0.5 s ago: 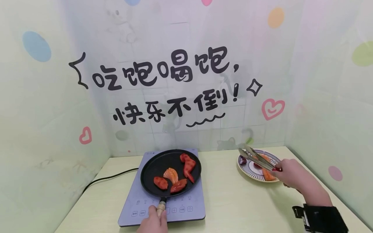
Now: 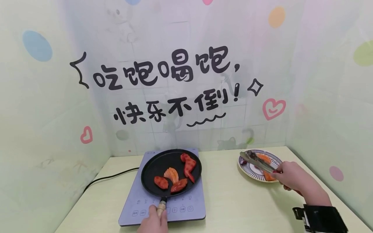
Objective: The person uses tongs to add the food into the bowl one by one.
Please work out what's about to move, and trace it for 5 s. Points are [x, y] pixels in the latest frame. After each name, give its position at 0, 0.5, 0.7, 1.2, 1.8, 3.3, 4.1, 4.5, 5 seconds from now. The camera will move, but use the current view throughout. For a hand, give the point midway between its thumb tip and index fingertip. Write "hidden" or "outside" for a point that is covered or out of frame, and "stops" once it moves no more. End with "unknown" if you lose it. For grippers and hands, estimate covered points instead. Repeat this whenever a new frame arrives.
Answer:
metal tongs with red handles: [266, 168] [268, 171] [269, 172] [272, 172] [262, 159] [202, 186] [201, 187] stops
purple octopus tentacle piece: [243, 161] [243, 161] [243, 161] [244, 158] [232, 142] [176, 161] [176, 169] stops
right hand: [268, 179] [271, 183] [271, 184] [276, 182] [267, 174] [202, 200] [201, 201] stops

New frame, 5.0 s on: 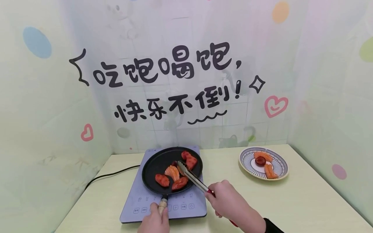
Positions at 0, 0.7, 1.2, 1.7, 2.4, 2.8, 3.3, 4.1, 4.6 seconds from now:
metal tongs with red handles: [200, 185] [204, 180] [229, 156] [238, 155] [273, 152] [285, 164] [284, 167] [284, 167] [280, 161]
round dark red food piece: [261, 161] [261, 161] [261, 161] [261, 161] [261, 161] [261, 161] [261, 161] [260, 160] [256, 153]
right hand: [201, 199] [203, 193] [227, 169] [241, 169] [279, 165] [292, 175] [290, 176] [290, 176] [286, 172]

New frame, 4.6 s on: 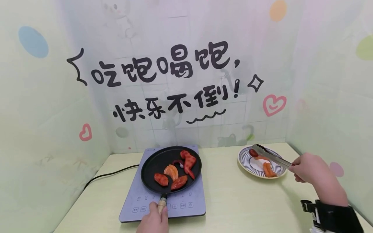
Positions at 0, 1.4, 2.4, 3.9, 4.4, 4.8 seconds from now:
metal tongs with red handles: [279, 160] [251, 139] [174, 169] [180, 164] [227, 144] [263, 146]
round dark red food piece: [254, 152] [221, 123] [150, 163] [150, 172] stops
right hand: [284, 170] [254, 152] [182, 177] [187, 175] [230, 155] [270, 161]

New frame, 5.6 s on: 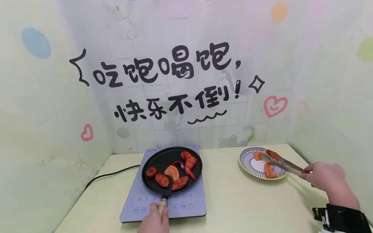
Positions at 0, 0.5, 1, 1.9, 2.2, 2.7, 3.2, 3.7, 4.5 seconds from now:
metal tongs with red handles: [288, 166] [287, 167] [289, 165] [265, 147] [254, 144] [216, 151] [192, 160] [186, 161] [191, 162]
orange salmon slice: [261, 155] [261, 155] [261, 152] [232, 131] [223, 125] [190, 132] [173, 149] [170, 152] [171, 154]
right hand: [294, 176] [293, 176] [295, 175] [273, 159] [259, 155] [217, 159] [196, 168] [190, 169] [197, 175]

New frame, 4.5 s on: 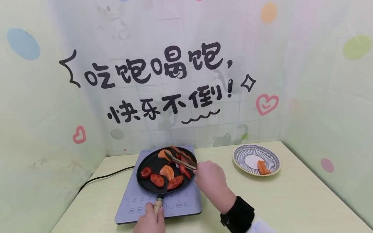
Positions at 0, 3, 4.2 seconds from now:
metal tongs with red handles: [185, 161] [279, 159] hidden
right hand: [192, 173] [287, 168] unknown

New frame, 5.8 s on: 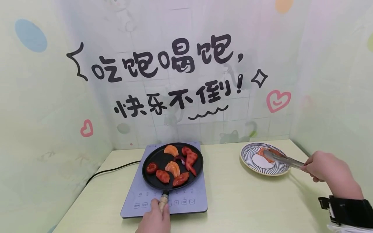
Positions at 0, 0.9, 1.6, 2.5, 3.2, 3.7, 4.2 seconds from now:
metal tongs with red handles: [290, 161] [292, 162] [291, 158] [264, 152] [243, 161] [228, 169] [210, 161]
orange salmon slice: [266, 155] [267, 155] [266, 151] [229, 142] [208, 152] [194, 162] [180, 151]
right hand: [297, 171] [299, 170] [299, 167] [272, 164] [256, 173] [236, 177] [216, 170]

